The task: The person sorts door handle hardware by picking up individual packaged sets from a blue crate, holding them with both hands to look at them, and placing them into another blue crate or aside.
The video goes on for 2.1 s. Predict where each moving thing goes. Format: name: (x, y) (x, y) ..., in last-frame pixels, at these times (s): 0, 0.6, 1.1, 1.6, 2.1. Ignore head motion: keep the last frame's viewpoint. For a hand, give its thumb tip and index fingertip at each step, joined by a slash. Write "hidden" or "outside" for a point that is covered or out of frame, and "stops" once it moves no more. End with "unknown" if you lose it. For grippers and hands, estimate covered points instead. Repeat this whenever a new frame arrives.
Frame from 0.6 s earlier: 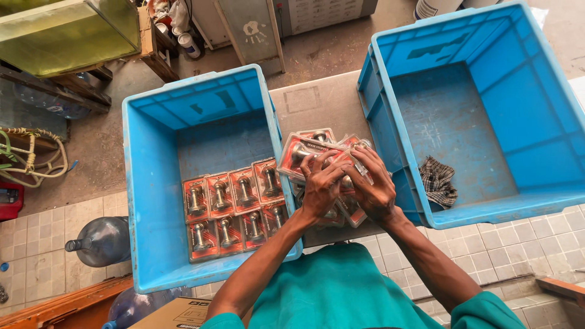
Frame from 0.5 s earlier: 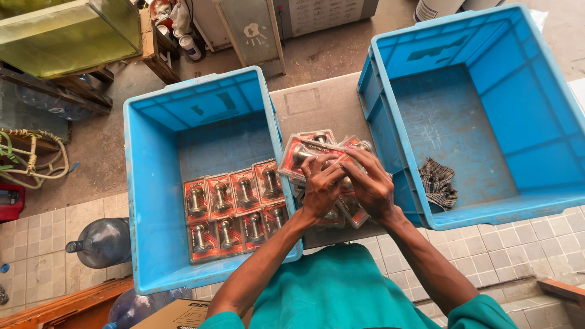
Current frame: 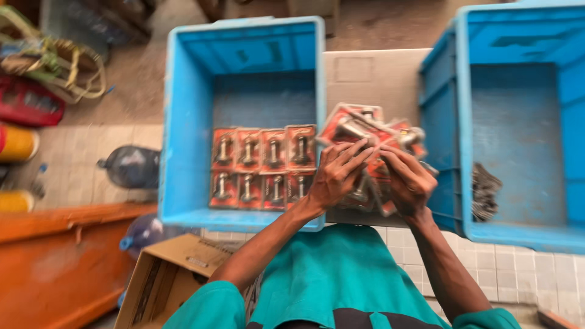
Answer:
red blister pack of metal door hardware: (367, 131) (330, 130) (337, 127) (339, 126) (341, 129)
left hand: (366, 164)/(374, 151) (293, 173)/(293, 145) (321, 160)/(318, 144) (319, 158)/(310, 139) (309, 144)/(299, 130)
right hand: (384, 156)/(379, 153) (330, 147)/(325, 148) (339, 149)/(335, 149) (350, 152)/(344, 152) (359, 156)/(352, 154)

